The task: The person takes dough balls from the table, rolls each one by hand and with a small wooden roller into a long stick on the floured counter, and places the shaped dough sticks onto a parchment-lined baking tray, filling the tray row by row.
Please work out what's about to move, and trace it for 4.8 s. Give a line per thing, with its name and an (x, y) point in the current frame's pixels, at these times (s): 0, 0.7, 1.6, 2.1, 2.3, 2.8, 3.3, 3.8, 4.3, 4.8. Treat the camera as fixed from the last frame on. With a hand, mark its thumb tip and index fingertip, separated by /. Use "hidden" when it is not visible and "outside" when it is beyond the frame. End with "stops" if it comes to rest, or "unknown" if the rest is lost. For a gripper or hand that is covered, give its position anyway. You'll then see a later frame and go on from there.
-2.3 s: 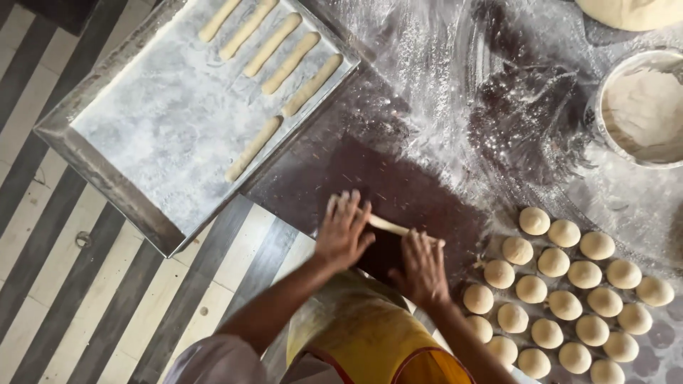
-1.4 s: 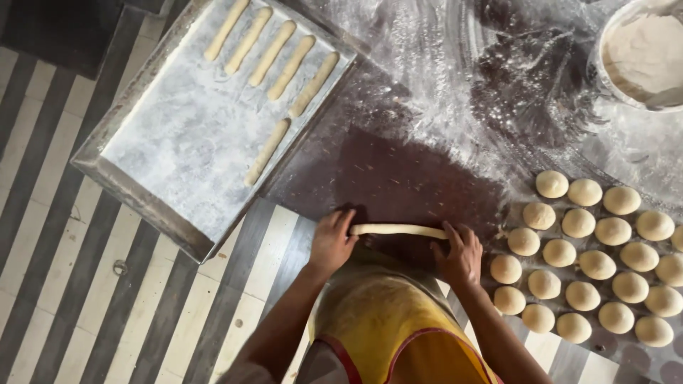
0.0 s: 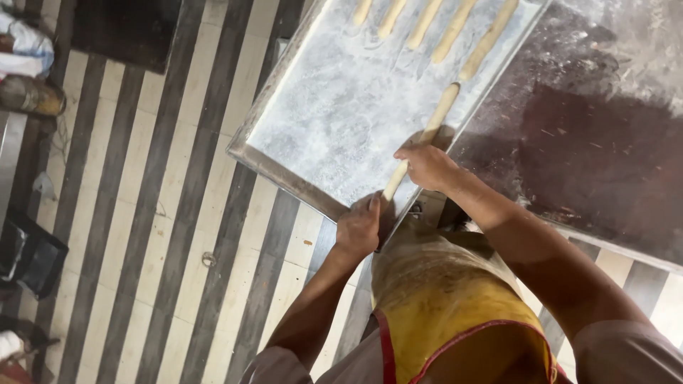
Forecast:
dough piece: (396, 179) (389, 228) stops
left hand: (373, 222)/(375, 191) (443, 134)/(436, 94) (474, 70)/(477, 27) (434, 130)/(440, 84) (429, 145)/(433, 95) (414, 170)/(411, 134) (543, 228)/(558, 210) (662, 261)/outside outside/(661, 182) (646, 267)/(637, 230)
right hand: (409, 163)/(397, 153) (556, 181)/(570, 162) (557, 177)/(566, 173) (556, 176)/(563, 172) (558, 175)/(565, 172) (554, 190)/(562, 180) outside outside outside outside

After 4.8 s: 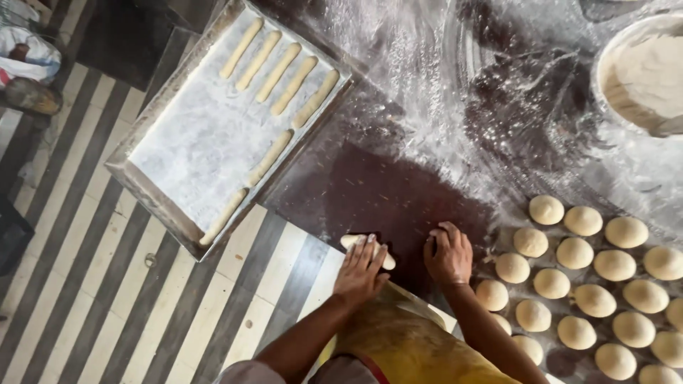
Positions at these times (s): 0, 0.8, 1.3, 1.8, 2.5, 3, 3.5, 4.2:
dough piece: (368, 252) (375, 213) (377, 249) (390, 243) (392, 218) (382, 222) (381, 219) (377, 230)
left hand: (389, 269)/(386, 238) (396, 211)/(395, 181) (376, 259)/(380, 231) (397, 257)/(403, 230) (395, 196)/(391, 168) (378, 225)/(375, 193) (375, 221)/(374, 190) (370, 269)/(370, 234)
right hand: (430, 238)/(433, 231) (425, 241)/(428, 233) (387, 260)/(401, 236) (397, 260)/(403, 240) (399, 212)/(420, 187) (383, 235)/(396, 210) (381, 239)/(393, 211) (370, 277)/(389, 248)

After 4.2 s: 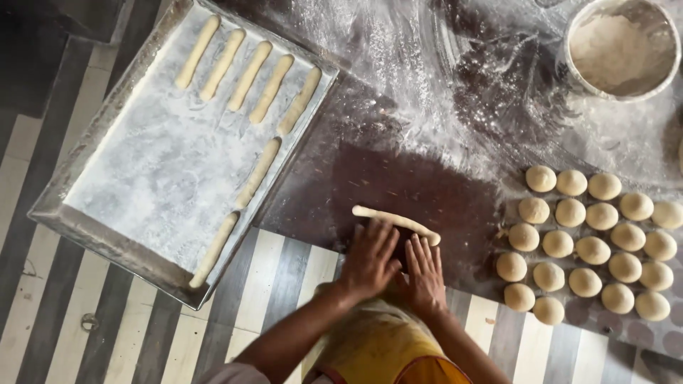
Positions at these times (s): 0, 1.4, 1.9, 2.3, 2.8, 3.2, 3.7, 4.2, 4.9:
dough piece: (397, 221) (402, 226) (402, 191) (395, 199) (394, 220) (404, 193) (396, 246) (301, 202) (254, 176)
left hand: (401, 261)/(394, 227) (393, 248)/(384, 215) (396, 173)/(384, 142) (389, 198)/(372, 165) (402, 258)/(400, 224) (405, 198)/(397, 164) (359, 253)/(359, 239) (282, 237)/(282, 222) (236, 224)/(226, 204)
right hand: (396, 269)/(411, 237) (419, 259)/(432, 227) (398, 184)/(407, 150) (396, 212)/(406, 180) (403, 268)/(418, 233) (418, 203)/(438, 162) (436, 255)/(443, 238) (328, 188)/(323, 177) (279, 145)/(270, 135)

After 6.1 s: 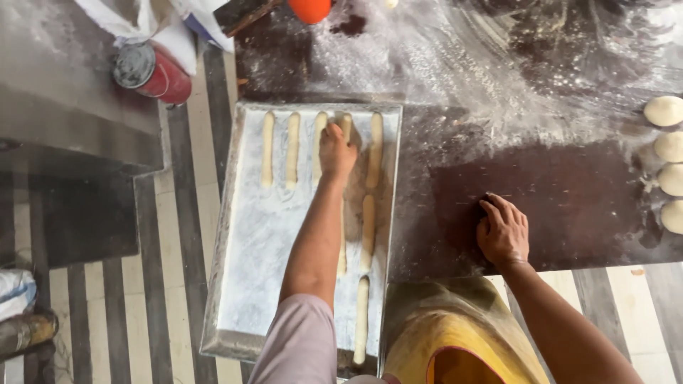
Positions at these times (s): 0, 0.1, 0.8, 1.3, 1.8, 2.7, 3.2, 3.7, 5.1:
dough piece: (343, 243) (343, 243) (339, 228) (338, 215) (317, 248) stops
dough piece: hidden hidden hidden hidden outside (525, 269) (505, 186) (495, 222) (497, 272)
left hand: (351, 142)/(340, 131) (349, 139)/(338, 126) (344, 215)/(324, 187) (341, 248)/(323, 215) (363, 251)/(344, 230) (500, 239)/(485, 213) (484, 157)/(451, 132) (476, 203)/(455, 175) (518, 286)/(521, 264)
right hand: (483, 220)/(483, 200) (482, 221)/(483, 200) (483, 218)/(482, 199) (483, 212)/(481, 194) outside (576, 214)/(580, 199) (556, 211)/(554, 199) (550, 221)/(549, 205) (506, 281)/(494, 243)

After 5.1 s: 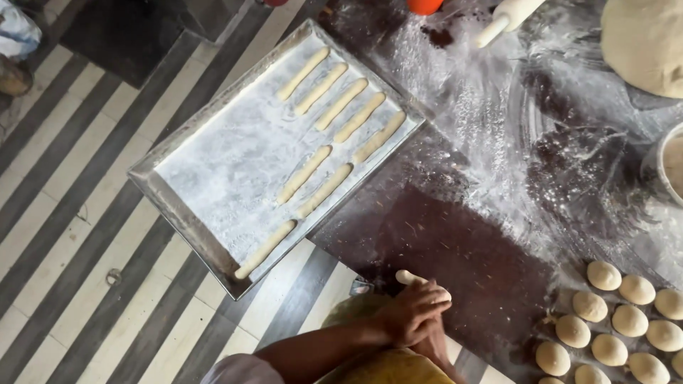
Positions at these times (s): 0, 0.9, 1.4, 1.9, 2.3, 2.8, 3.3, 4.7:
dough piece: (423, 285) (439, 205) (443, 217) (436, 224) (432, 231) (441, 246) (460, 247) (498, 244)
left hand: (431, 304)/(443, 291) (450, 205)/(443, 173) (444, 223)/(437, 190) (429, 256)/(427, 222) (429, 253)/(429, 217) (467, 263)/(463, 231) (446, 258)/(447, 229) (439, 216)/(428, 184)
right hand: (420, 301)/(432, 268) (456, 217)/(485, 192) (459, 218)/(491, 199) (443, 261)/(463, 236) (441, 258)/(466, 231) (434, 282)/(451, 243) (441, 266)/(459, 241) (473, 236)/(493, 211)

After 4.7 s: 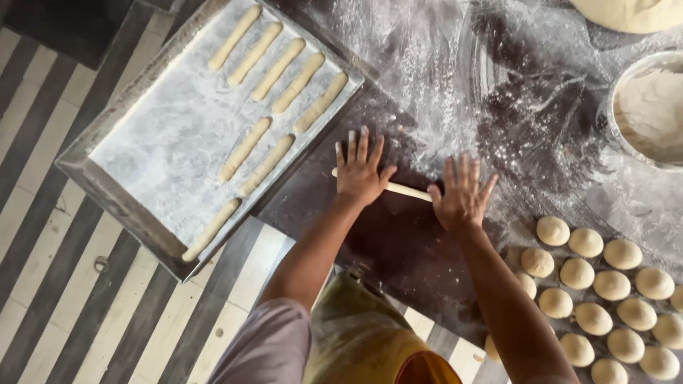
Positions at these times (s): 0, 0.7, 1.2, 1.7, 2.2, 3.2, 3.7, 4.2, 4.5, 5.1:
dough piece: (403, 190) (362, 260) (163, 228) (176, 203) (183, 198) (231, 250) stops
dough piece: (608, 373) hidden hidden hidden hidden (523, 331) (354, 279) (383, 229) (375, 250) (386, 279)
left hand: (392, 175)/(379, 144) (348, 249)/(348, 240) (196, 245)/(200, 232) (203, 238)/(207, 204) (223, 204)/(217, 168) (394, 309)/(413, 289) (363, 302)/(357, 267) (412, 228)/(401, 192) (388, 269)/(394, 240) (371, 284)/(380, 261)
right hand: (429, 193)/(448, 166) (419, 251)/(420, 243) (230, 204)/(232, 196) (238, 185)/(233, 177) (301, 206)/(302, 194) (506, 335)/(523, 339) (442, 265)/(448, 256) (438, 263)/(444, 252) (438, 258)/(445, 247) (394, 298)/(404, 272)

